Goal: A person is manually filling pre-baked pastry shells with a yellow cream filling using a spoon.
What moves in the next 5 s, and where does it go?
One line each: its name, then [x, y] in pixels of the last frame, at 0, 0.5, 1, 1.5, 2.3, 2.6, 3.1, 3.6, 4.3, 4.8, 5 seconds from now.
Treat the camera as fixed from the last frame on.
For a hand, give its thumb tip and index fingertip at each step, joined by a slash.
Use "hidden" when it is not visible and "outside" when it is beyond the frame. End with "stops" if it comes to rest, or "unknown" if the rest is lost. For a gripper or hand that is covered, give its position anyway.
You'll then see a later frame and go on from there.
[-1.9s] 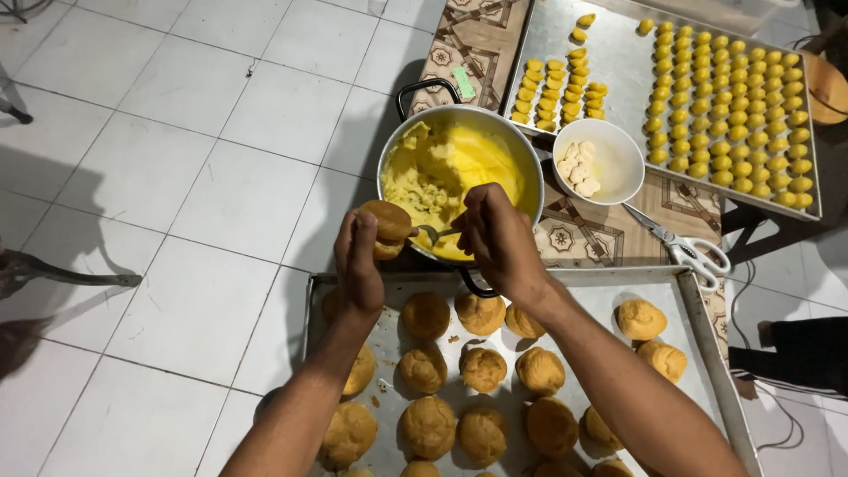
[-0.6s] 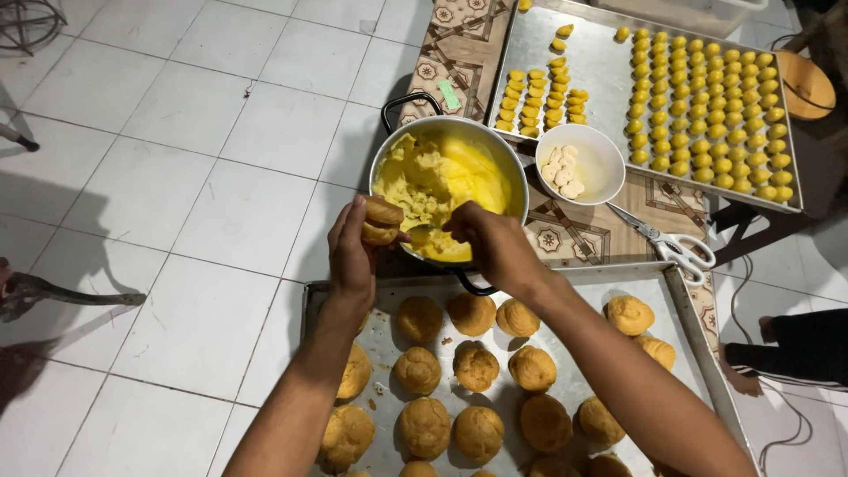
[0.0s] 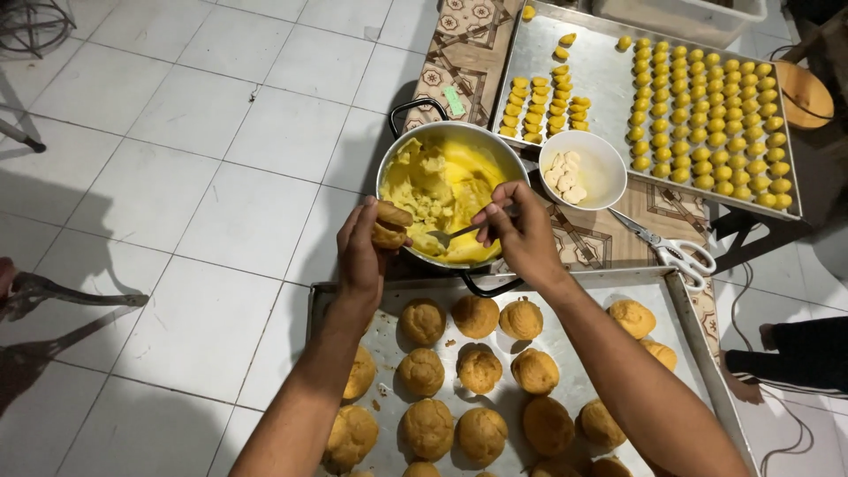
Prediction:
metal spoon: [469, 229] [478, 225] [526, 226] [632, 288] [694, 423] [735, 456] outside outside outside outside outside
golden pastry shell: [390, 225] [392, 224] [412, 236] [488, 290] [553, 330] [568, 342] [613, 424] [621, 467] outside outside outside
left hand: [370, 199]/[391, 206] [361, 202]/[395, 201] [392, 213]/[414, 212] [470, 261]/[500, 279] [537, 300]/[575, 323] [544, 312]/[584, 334] [654, 455]/[623, 392] [653, 467]/[642, 441] [673, 476]/[655, 464] outside outside
right hand: [493, 205]/[492, 199] [504, 200]/[505, 194] [572, 204]/[578, 197] [712, 269]/[732, 258] [731, 435]/[740, 456] [783, 452]/outside outside outside outside outside outside

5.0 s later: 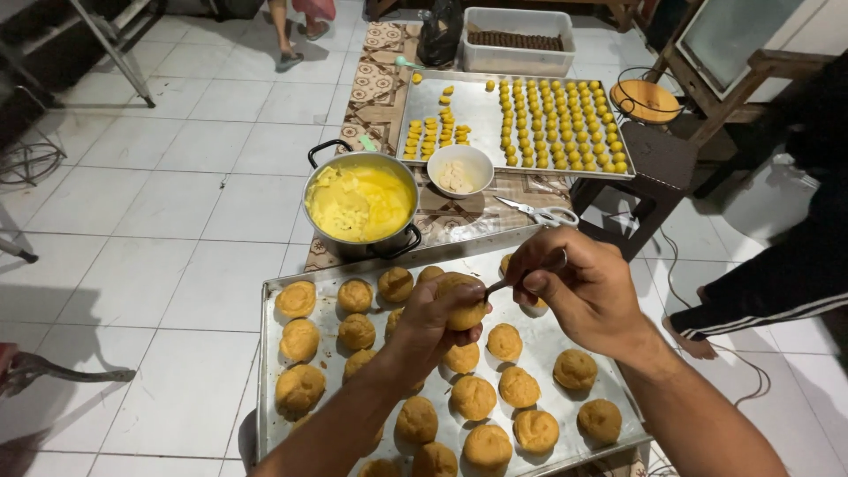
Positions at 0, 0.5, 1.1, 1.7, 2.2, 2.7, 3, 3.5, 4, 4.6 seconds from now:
metal spoon: [501, 285] [517, 284] [523, 284] [537, 281] [586, 261] [630, 328] [652, 364] [657, 406] stops
golden pastry shell: [460, 301] [475, 303] [480, 304] [479, 305] [457, 296] [447, 283] [459, 282] [500, 289] [497, 293] [492, 303]
left hand: [486, 286]/[482, 292] [501, 294]/[496, 299] [504, 294]/[498, 300] [505, 295]/[496, 300] [478, 279]/[471, 288] [454, 274]/[449, 278] [464, 273]/[454, 262] [509, 301]/[501, 293] [494, 297]/[498, 284] [494, 311]/[501, 286]
right hand: [526, 271]/[521, 275] [538, 266]/[536, 268] [541, 264]/[540, 262] [557, 260]/[555, 252] [632, 246]/[626, 230] [701, 316]/[689, 304] [734, 358]/[715, 347] [728, 400]/[712, 392] [726, 402]/[707, 384] [728, 394]/[713, 401]

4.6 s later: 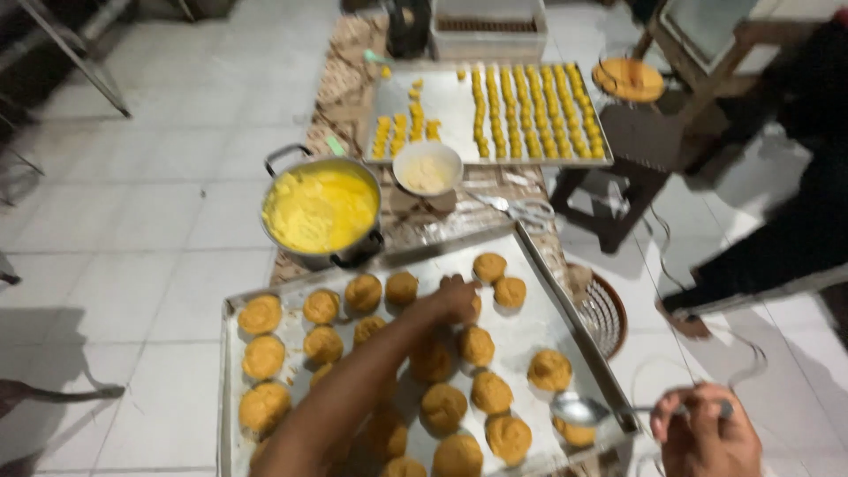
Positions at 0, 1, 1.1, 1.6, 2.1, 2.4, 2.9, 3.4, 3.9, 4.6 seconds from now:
metal spoon: [636, 409] [636, 418] [638, 420] [647, 435] [596, 464] [546, 449] [529, 441] [516, 421] [503, 404] [508, 402]
golden pastry shell: [510, 293] [510, 293] [510, 293] [521, 298] [533, 342] [507, 353] [486, 352] [468, 365] [440, 363] [388, 306]
left hand: [473, 313]/[481, 285] [475, 311]/[464, 295] [485, 299]/[472, 277] [505, 309]/[524, 290] [540, 367]/[533, 319] [513, 364]/[504, 334] [482, 374]/[480, 330] [443, 337]/[471, 329] [419, 337]/[467, 340] [357, 295]/[389, 285]
right hand: [708, 398]/[693, 404] [712, 413]/[695, 408] [712, 414]/[696, 410] [724, 436]/[708, 430] [615, 383]/[589, 373] [498, 399]/[519, 327] [494, 384]/[496, 318] [482, 395]/[475, 338] [474, 388]/[462, 344] [488, 356]/[475, 341]

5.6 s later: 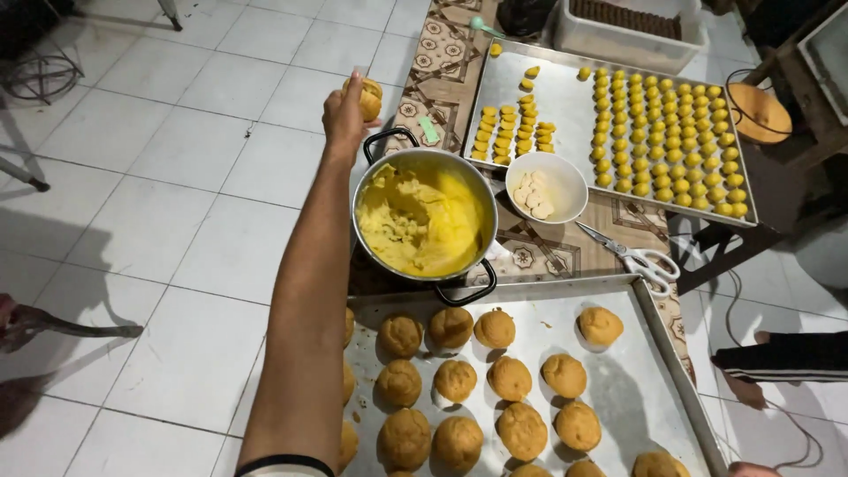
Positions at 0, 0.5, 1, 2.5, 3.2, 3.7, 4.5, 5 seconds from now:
metal spoon: hidden hidden hidden [400, 216] [386, 233] [386, 233] [382, 233] [392, 232]
golden pastry shell: [364, 98] [361, 117] [298, 198] [297, 224] stops
left hand: [356, 73]/[362, 95] [346, 94]/[361, 115] [273, 185]/[305, 186] [267, 211]/[310, 204] stops

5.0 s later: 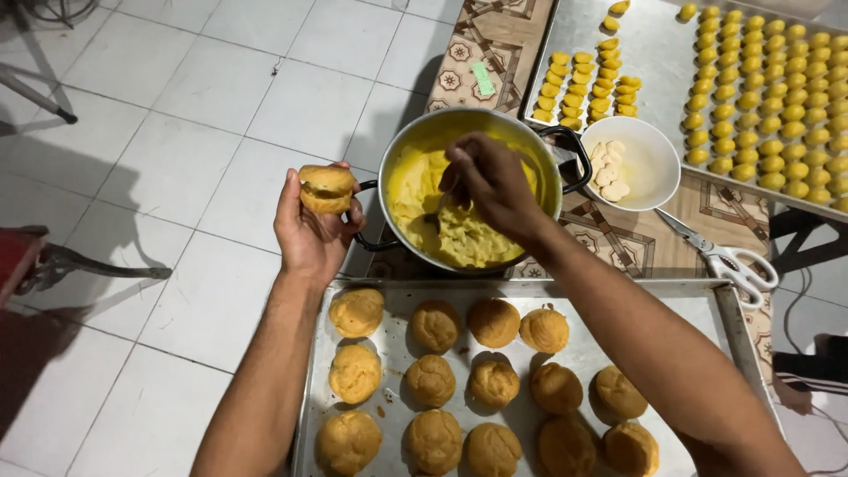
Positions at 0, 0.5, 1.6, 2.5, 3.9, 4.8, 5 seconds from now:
metal spoon: [440, 211] [498, 206] [493, 208] [498, 190] [501, 226] [515, 200] [507, 199]
golden pastry shell: [326, 188] [332, 195] [348, 216] [347, 186] [350, 186] [361, 191] [359, 193]
left hand: [290, 174]/[344, 165] [300, 179]/[331, 173] [311, 196]/[339, 201] [317, 170]/[338, 156] [322, 171]/[342, 159] [339, 171]/[349, 156] [338, 175]/[344, 157]
right hand: [454, 152]/[446, 159] [546, 167]/[538, 171] [535, 209]/[523, 202] [535, 190]/[525, 185] [527, 203]/[520, 197] [540, 185]/[533, 183] [523, 189]/[511, 186]

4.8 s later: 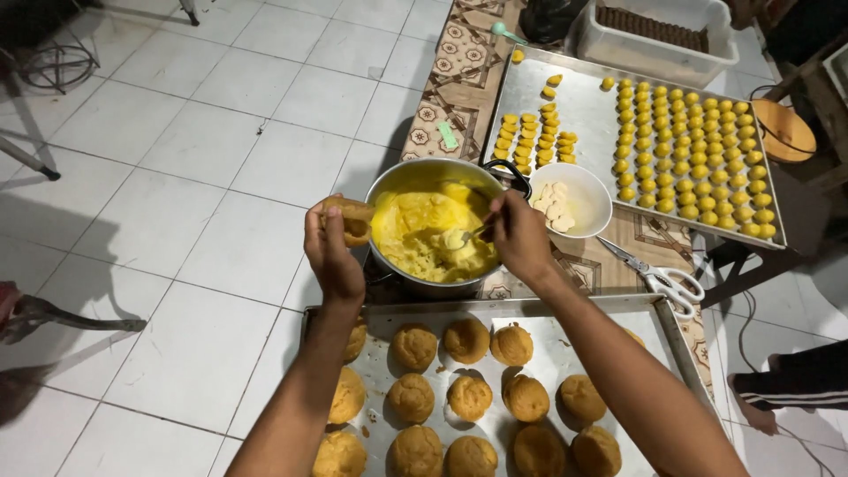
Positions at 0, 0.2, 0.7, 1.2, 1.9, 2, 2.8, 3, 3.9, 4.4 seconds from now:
metal spoon: [478, 231] [471, 229] [468, 227] [507, 226] [512, 267] [507, 277] [592, 375] [639, 437] outside outside
golden pastry shell: [347, 221] [346, 223] [339, 222] [379, 222] [446, 253] [450, 255] [489, 333] [515, 386] [582, 467] [611, 471]
left hand: [330, 205]/[337, 194] [329, 207]/[333, 195] [321, 206]/[329, 196] [356, 201]/[371, 209] [428, 225]/[442, 242] [432, 228]/[448, 245] [514, 332]/[501, 319] [550, 393]/[528, 376] [623, 463]/[602, 443] [653, 469]/[633, 449]
right hand: [497, 217]/[492, 215] [484, 221]/[474, 218] [502, 214]/[496, 209] [547, 216]/[551, 210] [556, 272]/[543, 291] [550, 290]/[526, 304] [671, 366]/[640, 395] [733, 415]/[701, 441] outside/[812, 464] outside

